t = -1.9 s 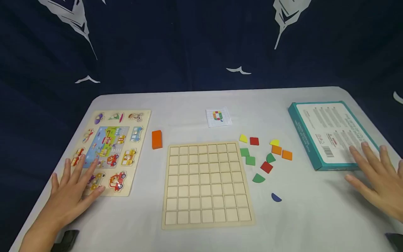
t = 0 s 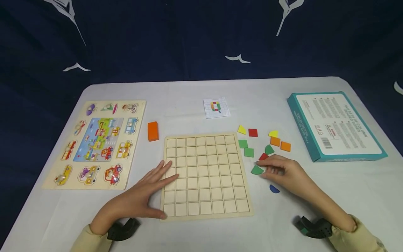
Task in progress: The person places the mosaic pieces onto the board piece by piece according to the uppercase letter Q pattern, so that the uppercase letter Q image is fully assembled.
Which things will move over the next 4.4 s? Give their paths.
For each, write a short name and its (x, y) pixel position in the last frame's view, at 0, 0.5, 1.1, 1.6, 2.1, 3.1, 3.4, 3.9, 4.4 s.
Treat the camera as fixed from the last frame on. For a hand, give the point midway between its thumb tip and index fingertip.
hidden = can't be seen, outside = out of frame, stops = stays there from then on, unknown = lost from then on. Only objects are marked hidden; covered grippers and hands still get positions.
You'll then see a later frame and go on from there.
green quarter-circle tile: (257, 171) (257, 171) (256, 172) (245, 169) (218, 180) (214, 182) stops
right hand: (264, 170) (261, 172) (261, 172) (248, 170) (223, 181) (217, 181) (221, 175) (261, 151) (257, 153)

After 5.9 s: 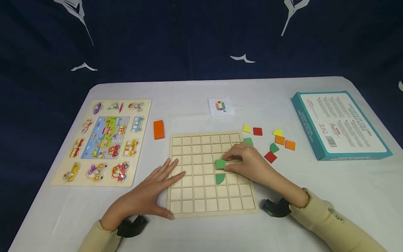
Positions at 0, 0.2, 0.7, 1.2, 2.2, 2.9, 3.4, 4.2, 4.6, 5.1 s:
green square tile: (248, 141) (248, 141) (248, 141) (248, 141) (249, 143) (229, 140) (219, 156) stops
right hand: (228, 165) (227, 168) (226, 169) (252, 141) (255, 144) (236, 142) (224, 157) (224, 160) (226, 158) (257, 144)

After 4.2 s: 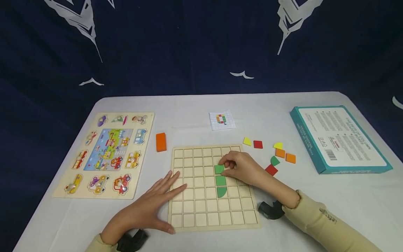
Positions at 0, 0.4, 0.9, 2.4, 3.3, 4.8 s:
green quarter-circle tile: (275, 161) (275, 161) hidden (274, 161) (242, 161) (200, 191)
right hand: (225, 171) (227, 169) (257, 156) (277, 163) (246, 164) (204, 193)

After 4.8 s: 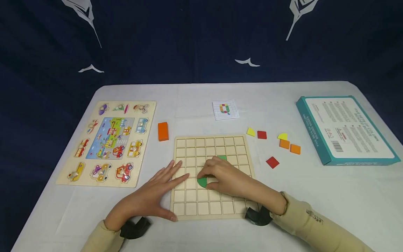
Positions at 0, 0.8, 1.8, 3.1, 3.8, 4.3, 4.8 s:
blue semicircle tile: hidden hidden (281, 196) (241, 182) (227, 189) (225, 191) (225, 191)
right hand: (206, 184) (212, 185) (286, 196) (247, 183) (232, 192) (230, 194) (229, 195)

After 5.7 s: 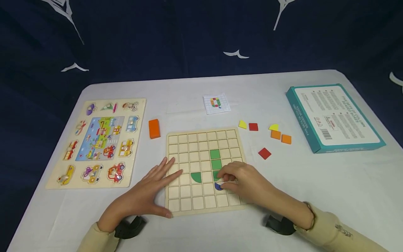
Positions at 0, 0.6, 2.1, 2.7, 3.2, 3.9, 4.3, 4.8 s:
red square tile: (264, 153) (264, 153) (246, 150) (209, 169) (206, 175) stops
right hand: (225, 183) (272, 147) (247, 152) (210, 171) (207, 178) (207, 178) (232, 146) (257, 128)

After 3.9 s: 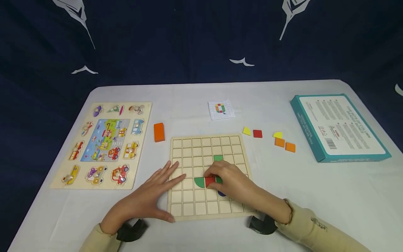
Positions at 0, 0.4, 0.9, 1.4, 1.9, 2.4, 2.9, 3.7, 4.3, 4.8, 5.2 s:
red square tile: (258, 134) (258, 134) (258, 134) (257, 135) (249, 130) (210, 145) (207, 149) stops
right hand: (210, 183) (236, 152) (261, 134) (260, 136) (252, 132) (213, 147) (209, 151) (239, 128) (251, 132) (251, 131) (250, 129)

